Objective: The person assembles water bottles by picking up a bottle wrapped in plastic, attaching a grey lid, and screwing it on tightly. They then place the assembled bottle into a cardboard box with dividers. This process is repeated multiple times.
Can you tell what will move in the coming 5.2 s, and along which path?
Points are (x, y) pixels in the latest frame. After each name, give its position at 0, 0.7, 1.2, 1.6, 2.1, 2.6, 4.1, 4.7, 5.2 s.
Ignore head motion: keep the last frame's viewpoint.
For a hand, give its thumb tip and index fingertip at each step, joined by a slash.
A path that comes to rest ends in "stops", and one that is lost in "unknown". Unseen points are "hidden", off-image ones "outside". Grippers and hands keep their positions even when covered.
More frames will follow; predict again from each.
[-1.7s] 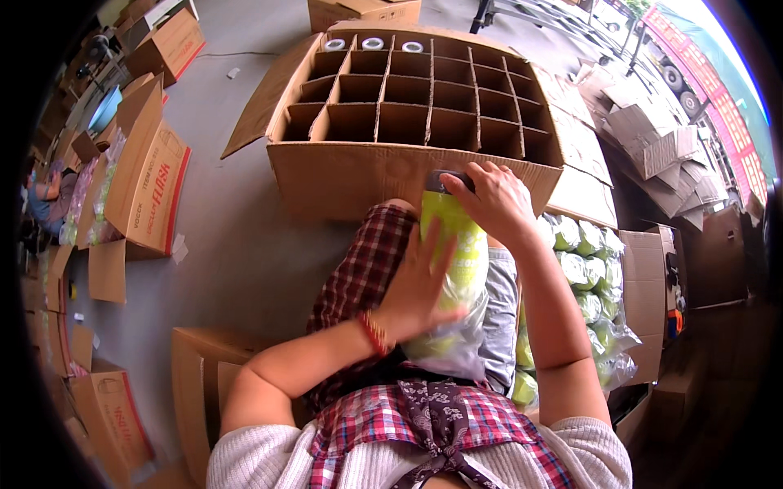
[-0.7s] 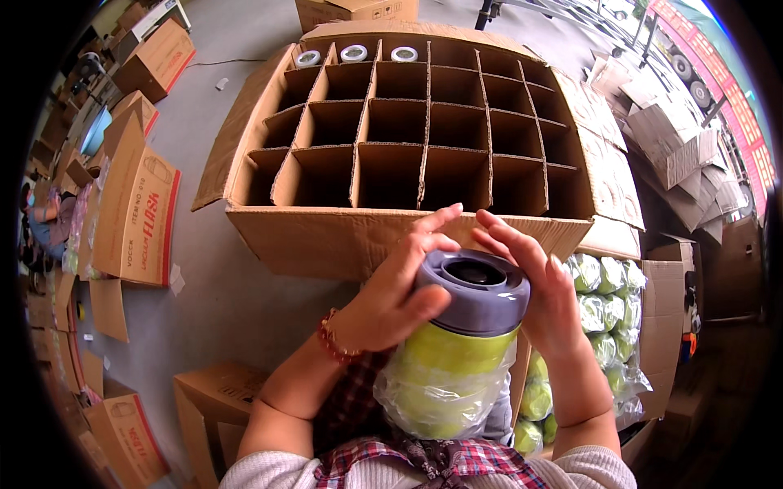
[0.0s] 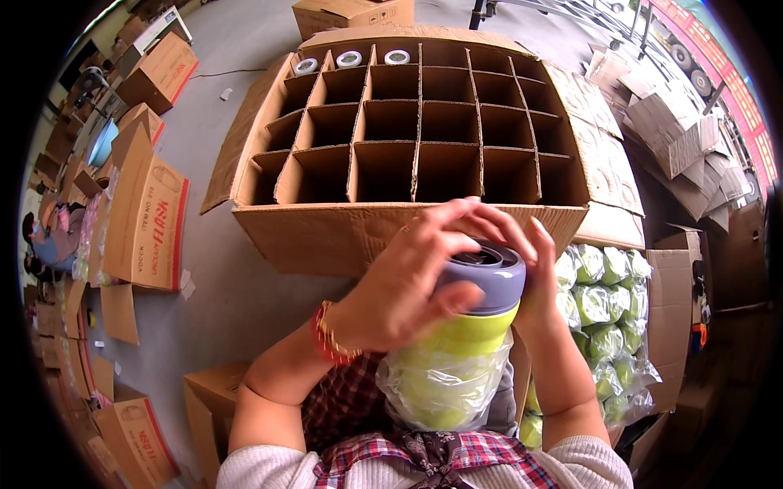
lime green flask body in plastic bag: (450, 364) (451, 366) (443, 330) (443, 330) (443, 330) (443, 330) (443, 330) (436, 355) (436, 363)
grey screw-on lid: (480, 276) (495, 272) (325, 156) (293, 182) (326, 171) (338, 136) (444, 211) (451, 269) (457, 271)
silver glass flask liner with white ring: (396, 57) (396, 57) (396, 57) (398, 59) (400, 44) (422, 127) (448, 269) hidden hidden
left hand: (480, 306)/(483, 235) (493, 332)/(492, 228) (316, 162)/(340, 141) (320, 178)/(362, 162) (354, 169)/(394, 149) (391, 119)/(429, 103) (399, 219)/(420, 197) (414, 253)/(435, 248) (441, 255)/(455, 229)
right hand: (527, 217)/(472, 208) (506, 210)/(457, 203) (417, 74)/(418, 75) (402, 69)/(401, 62) (424, 38)/(425, 25) (477, 206)/(474, 191) (490, 199)/(463, 186) (490, 284)/(464, 248) (430, 279)/(451, 242)

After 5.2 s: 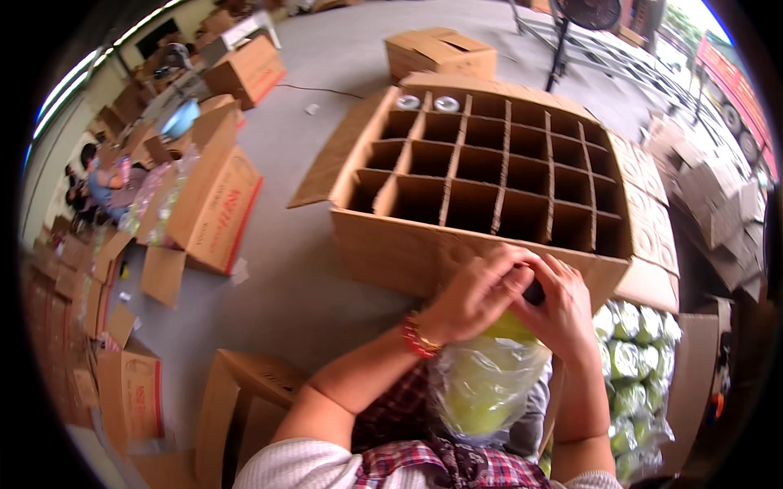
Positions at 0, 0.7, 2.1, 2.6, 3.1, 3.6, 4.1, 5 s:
lime green flask body in plastic bag: (489, 373) (498, 362) (496, 356) (498, 358) (503, 358) (502, 367) (507, 364) (503, 356)
grey screw-on lid: (526, 290) (535, 285) (514, 282) (525, 286) (536, 287) (513, 277) (544, 289) (538, 282)
left hand: (520, 271)/(529, 257) (530, 264)/(528, 260) (492, 265)/(503, 267) (508, 271)/(521, 274) (529, 277)/(535, 273) (566, 295)/(572, 276) (548, 284)/(556, 271) (560, 295)/(551, 276)
right hand: (504, 294)/(523, 268) (552, 243)/(540, 253) (570, 261)/(550, 273) (567, 263)/(540, 273) (566, 254)/(537, 258) (562, 253)/(537, 253) (560, 241)/(523, 254) (565, 259)/(531, 258)

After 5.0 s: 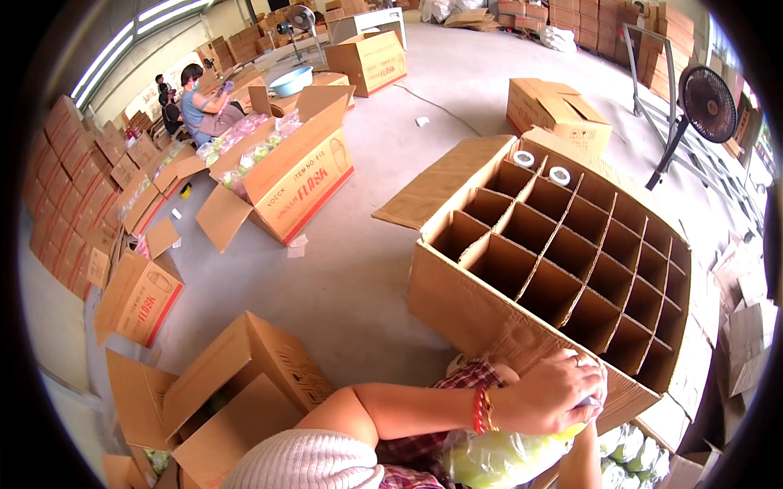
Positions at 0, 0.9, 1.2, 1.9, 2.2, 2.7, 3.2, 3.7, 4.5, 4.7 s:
lime green flask body in plastic bag: (514, 443) (515, 435) (515, 449) (516, 455) (510, 443) outside outside (471, 455) outside outside
grey screw-on lid: (580, 391) (565, 388) (580, 400) (576, 401) (561, 394) outside outside (522, 391) (616, 465) hidden
left hand: (593, 414)/(594, 392) (551, 360)/(552, 369) (593, 416)/(593, 393) (588, 424)/(596, 391) (548, 389)/(551, 383) outside outside/(550, 488) (478, 413)/(475, 405) (643, 457)/(649, 438) outside/(623, 484)
right hand: (611, 378)/(584, 366) (624, 389)/(590, 386) (602, 351)/(561, 349) (595, 349)/(548, 349) (592, 373)/(557, 367) outside outside/(590, 478) (570, 425)/(582, 406) outside outside

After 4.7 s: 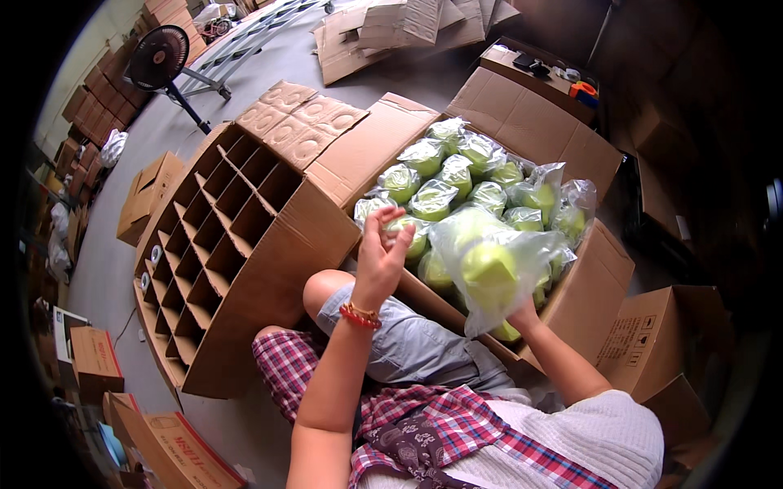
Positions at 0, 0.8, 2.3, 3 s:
lime green flask body in plastic bag: (486, 267) (477, 290) hidden hidden
left hand: (405, 224)/(392, 207) (294, 297)/(301, 293) (217, 367)/(201, 341) (318, 388)/(261, 369)
right hand: (485, 289)/(489, 265) (475, 238)/(475, 243) (347, 328)/(340, 326) (242, 315)/(248, 318)

